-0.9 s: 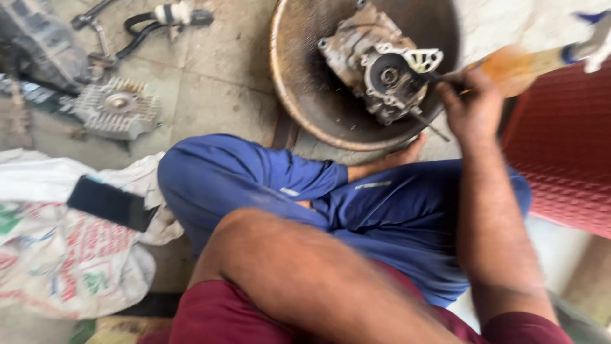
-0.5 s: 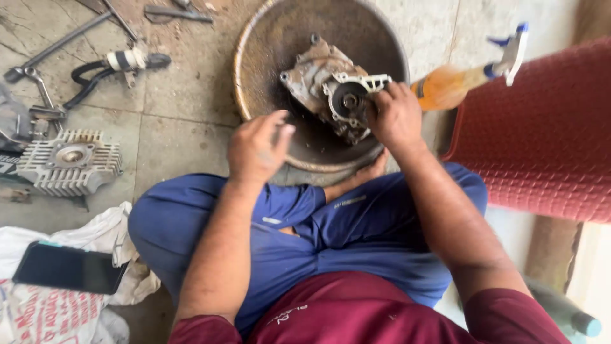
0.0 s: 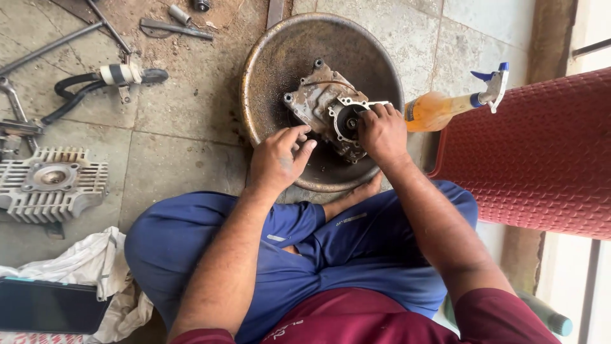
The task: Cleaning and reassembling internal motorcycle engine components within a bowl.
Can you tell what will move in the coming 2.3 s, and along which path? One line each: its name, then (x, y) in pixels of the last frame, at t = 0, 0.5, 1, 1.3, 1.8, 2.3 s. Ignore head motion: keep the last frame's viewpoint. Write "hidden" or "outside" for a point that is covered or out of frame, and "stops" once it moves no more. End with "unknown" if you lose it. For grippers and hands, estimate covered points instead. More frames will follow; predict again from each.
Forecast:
small dark cleaning brush: (361, 115) (356, 114) (351, 116) (349, 126) (360, 116) (358, 113)

